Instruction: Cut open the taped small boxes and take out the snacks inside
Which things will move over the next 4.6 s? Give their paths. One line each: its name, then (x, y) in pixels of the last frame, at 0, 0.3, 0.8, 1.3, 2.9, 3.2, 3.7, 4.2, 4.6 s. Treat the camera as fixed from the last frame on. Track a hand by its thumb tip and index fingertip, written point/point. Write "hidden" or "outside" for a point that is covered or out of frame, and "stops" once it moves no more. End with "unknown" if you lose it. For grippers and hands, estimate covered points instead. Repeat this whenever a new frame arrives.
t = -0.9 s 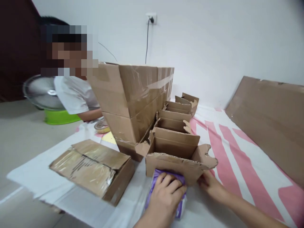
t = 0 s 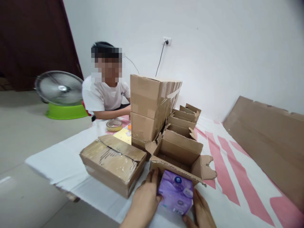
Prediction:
purple tissue pack: (176, 192) (176, 192) (175, 182) (175, 168) (174, 158) stops
open empty cardboard box: (178, 158) (179, 156) (179, 154) (180, 146) (176, 141) stops
small taped cardboard box: (113, 163) (113, 163) (113, 163) (113, 163) (113, 163) (114, 167) (187, 217) outside (212, 227)
left hand: (156, 199)/(157, 169) (159, 191)/(161, 183) (160, 189)/(162, 176) (161, 184)/(160, 168) (165, 205)/(172, 200) (169, 222)/(179, 220) (158, 202)/(162, 196) (192, 191)/(194, 181) (191, 189)/(194, 180)
right hand: (187, 217)/(191, 189) (185, 217)/(195, 189) (183, 194)/(177, 179) (182, 175)/(178, 164) unknown

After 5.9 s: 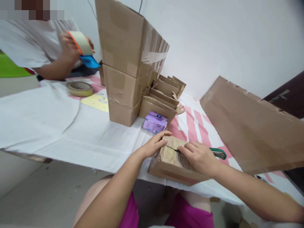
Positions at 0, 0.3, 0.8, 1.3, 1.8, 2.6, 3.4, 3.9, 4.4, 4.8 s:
green utility knife: (211, 152) (220, 157) (220, 156) (217, 164) (218, 170) (220, 180) stops
left hand: (169, 140)/(172, 135) (169, 140)/(172, 135) (169, 141)/(172, 135) (170, 139)/(172, 134) (171, 142)/(171, 138) (170, 156)/(172, 135) (173, 144)/(173, 139) (171, 148)/(173, 143) (169, 151)/(172, 152) (168, 151)/(171, 151)
right hand: (184, 152)/(180, 150) (190, 156)/(185, 154) (191, 157)/(186, 154) (213, 161)/(208, 158) (208, 170)/(203, 169) (202, 165)/(198, 149) (192, 158)/(190, 152) (189, 151)/(192, 156) stops

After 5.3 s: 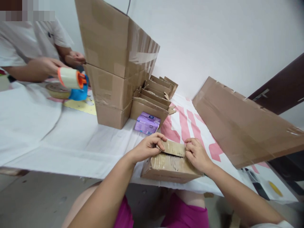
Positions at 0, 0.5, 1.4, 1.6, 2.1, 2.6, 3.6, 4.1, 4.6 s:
small taped cardboard box: (172, 162) (173, 162) (176, 160) (175, 160) (174, 161) (172, 163) (176, 158) (182, 163) (182, 163)
small blue-edged white sticker: hidden hidden hidden hidden hidden hidden (144, 173) (147, 182) (152, 194)
left hand: (159, 152)/(163, 152) (159, 151)/(162, 150) (162, 135)/(157, 133) (160, 135)/(155, 134) (159, 135)/(153, 135) (149, 160)/(149, 151) (153, 153)/(154, 147) (143, 176)/(147, 168) (156, 196)/(153, 193)
right hand: (188, 151)/(188, 155) (196, 150)/(197, 154) (224, 192)/(222, 189) (223, 192)/(222, 189) (218, 175)/(217, 171) (195, 176)/(196, 158) (200, 169)/(196, 171) (194, 202)/(193, 204) (180, 223)/(178, 211)

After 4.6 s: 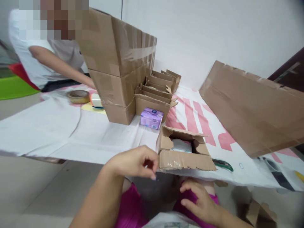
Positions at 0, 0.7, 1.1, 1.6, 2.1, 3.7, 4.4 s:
small blue-edged white sticker: (155, 177) (189, 180) (204, 181) (244, 166) hidden hidden hidden
left hand: (158, 178)/(155, 176) (196, 187)/(195, 191) (203, 182)/(202, 183) (205, 210)/(210, 211) (173, 144)/(175, 144) (167, 147)/(165, 130) (168, 160)/(169, 128)
right hand: (184, 203)/(182, 194) (206, 186)/(205, 185) (208, 179)/(207, 179) (243, 165)/(244, 167) (237, 151)/(233, 150) (202, 144)/(208, 150) (193, 149)/(190, 134)

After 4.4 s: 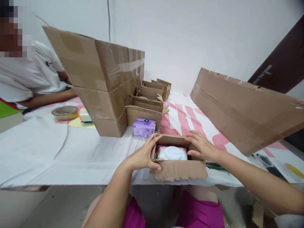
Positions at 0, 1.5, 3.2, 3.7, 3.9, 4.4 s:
small taped cardboard box: (178, 158) (177, 155) (141, 142) stops
pink and white wipes pack: (171, 154) (167, 152) (192, 136) (184, 168) (174, 171) (171, 175)
right hand: (187, 155)/(182, 140) (178, 161)/(174, 148) (203, 132)/(198, 133) (202, 175)/(195, 156) (192, 183)/(183, 161) (188, 189)/(181, 162)

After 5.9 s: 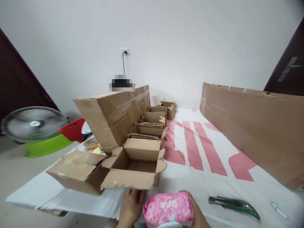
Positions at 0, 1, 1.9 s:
left hand: (141, 190)/(141, 190) (141, 189)/(139, 189) (143, 187)/(135, 182)

